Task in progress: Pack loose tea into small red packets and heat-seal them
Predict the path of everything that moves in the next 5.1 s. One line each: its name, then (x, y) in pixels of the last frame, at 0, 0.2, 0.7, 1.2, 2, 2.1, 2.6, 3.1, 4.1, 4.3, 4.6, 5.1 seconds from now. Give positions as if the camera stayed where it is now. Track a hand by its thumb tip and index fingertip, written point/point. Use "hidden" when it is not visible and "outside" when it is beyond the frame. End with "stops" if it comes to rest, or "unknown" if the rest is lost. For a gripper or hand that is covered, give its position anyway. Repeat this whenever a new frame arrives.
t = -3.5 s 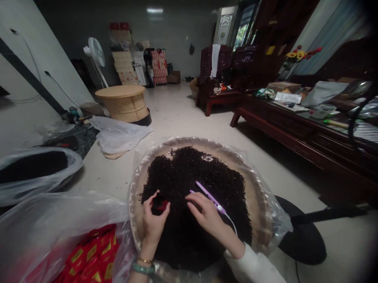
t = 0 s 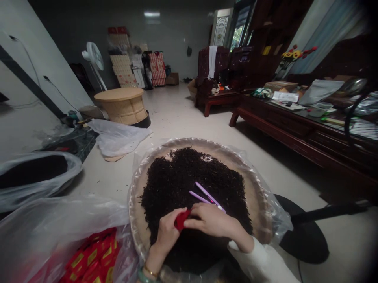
red tea packet with gold label: (182, 219) (184, 220) (184, 219) (177, 213) (188, 226) (188, 226) (188, 230) (185, 223) (188, 229) (187, 231) stops
purple heat sealer: (209, 199) (209, 199) (209, 199) (209, 199) (209, 199) (209, 199) (209, 199) (206, 198) (197, 206) stops
left hand: (181, 218)/(187, 211) (176, 219)/(185, 209) (178, 219)/(186, 210) (183, 215)/(176, 204) (184, 209)/(189, 214) (184, 208)/(189, 213) (201, 230)/(193, 224) (196, 220)/(190, 213) (180, 204)/(188, 204) (183, 203)/(187, 202) (186, 207)/(190, 205) (181, 205)/(198, 217)
right hand: (183, 223)/(189, 223) (190, 215)/(191, 224) (188, 219)/(187, 219) (193, 207)/(195, 206) (186, 204)/(184, 194) (185, 204)/(185, 192) (178, 214)/(187, 214) (204, 201)/(204, 189) (194, 208)/(191, 210) (193, 210)/(190, 210) (187, 211)/(186, 211) (189, 208)/(193, 216)

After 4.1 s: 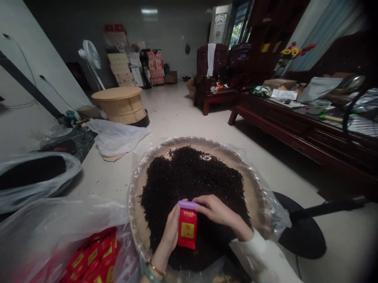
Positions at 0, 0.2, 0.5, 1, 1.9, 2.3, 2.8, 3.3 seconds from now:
red tea packet with gold label: (188, 228) (187, 230) (189, 234) (189, 231) (189, 234) (187, 239) (186, 257) (186, 264)
purple heat sealer: (195, 206) (196, 208) (194, 210) (194, 208) (194, 209) (192, 215) (175, 275) outside
left hand: (179, 204)/(188, 203) (182, 203)/(186, 201) (185, 206)/(189, 204) (180, 204)/(197, 216) (179, 205)/(199, 222) (179, 205)/(198, 220) (177, 217)/(197, 234) (169, 243)/(187, 245)
right hand: (193, 206)/(190, 209) (192, 209)/(189, 209) (186, 210)/(185, 210) (188, 207)/(192, 215) (190, 208)/(193, 214) (189, 212)/(192, 218) (185, 225)/(191, 233) (187, 242)/(188, 232)

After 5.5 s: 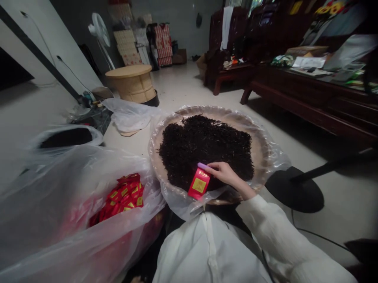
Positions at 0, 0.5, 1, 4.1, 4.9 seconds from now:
red tea packet with gold label: (199, 184) (200, 177) (203, 174) (208, 177) (208, 177)
purple heat sealer: (207, 169) (210, 163) (217, 161) hidden (231, 154)
black plastic bag: hidden hidden (102, 148) (182, 167) (192, 162)
stack of empty red packets: hidden hidden hidden (184, 155) (253, 143)
right hand: (204, 168)/(203, 170) (207, 162)/(205, 164) (212, 160)/(210, 160) (192, 158)/(189, 150) (252, 148)/(247, 146)

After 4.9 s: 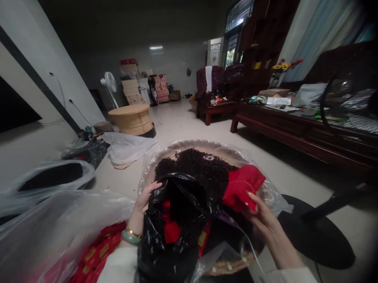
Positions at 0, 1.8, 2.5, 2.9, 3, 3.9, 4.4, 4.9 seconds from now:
stack of empty red packets: (243, 188) (239, 199) (219, 191) (217, 191) (217, 195) (160, 201) stops
thin rubber band: (243, 182) (240, 196) (223, 193) (211, 184) (202, 182) (147, 199) hidden hidden
left hand: (164, 185)/(167, 179) (187, 253)/(189, 241) (214, 196)/(216, 199) (200, 183)/(198, 190) (196, 183)/(193, 189) (153, 196)/(150, 200) (206, 218)/(206, 221) (197, 233)/(194, 219)
right hand: (245, 192)/(240, 188) (209, 210)/(209, 196) (222, 202)/(225, 183) (224, 206)/(220, 183) (228, 211)/(220, 186) (164, 224)/(161, 210) (200, 218)/(198, 218) (256, 234)/(252, 227)

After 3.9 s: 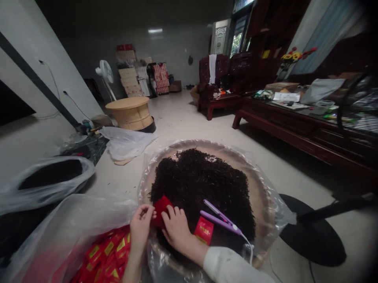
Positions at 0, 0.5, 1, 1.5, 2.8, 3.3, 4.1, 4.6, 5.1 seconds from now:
red tea packet with gold label: (203, 233) (203, 233) (203, 240) (193, 227) hidden hidden hidden hidden hidden
stack of empty red packets: (161, 211) (162, 220) (162, 220) (162, 220) (157, 223) (167, 228) (168, 228) (164, 210) (164, 210)
red tea packet with gold label: hidden hidden hidden hidden hidden hidden (173, 216) (180, 210) (184, 219)
left hand: (154, 205)/(151, 207) (209, 231)/(209, 232) (199, 240)/(196, 226) (192, 216)/(187, 208) (126, 207)/(124, 198) (167, 208)/(165, 203) (166, 206)/(166, 203) (175, 194)/(180, 196) (185, 195)/(184, 200)
right hand: (166, 231)/(162, 216) (203, 230)/(200, 229) (259, 246)/(254, 238) (200, 210)/(200, 215) (167, 230)/(162, 219) (212, 210)/(209, 206) (209, 211)/(205, 209) (185, 203)/(175, 189) (185, 203)/(183, 198)

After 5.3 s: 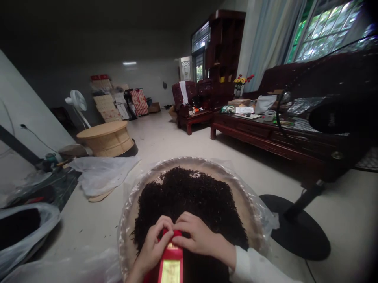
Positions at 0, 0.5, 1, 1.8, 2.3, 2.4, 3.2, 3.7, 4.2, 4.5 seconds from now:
red tea packet with gold label: (171, 263) (166, 265) (174, 249) (183, 231) (174, 227) (175, 228) (175, 229) (175, 229) (176, 227) (178, 225)
left hand: (173, 229)/(172, 237) (163, 222)/(167, 241) (187, 243)/(181, 249) (176, 239)/(182, 217) (173, 232)/(171, 216) (174, 233)/(172, 217) (174, 235)/(172, 218) (175, 235)/(173, 219) (177, 233)/(174, 217) (180, 230)/(176, 214)
right hand: (172, 241)/(170, 236) (172, 254)/(172, 262) (169, 263)/(174, 271) (182, 211)/(171, 222) (210, 210)/(217, 196) (213, 219)/(222, 199) (221, 236)/(205, 204) (217, 229)/(204, 214) (210, 217)/(204, 207) (201, 210)/(200, 201)

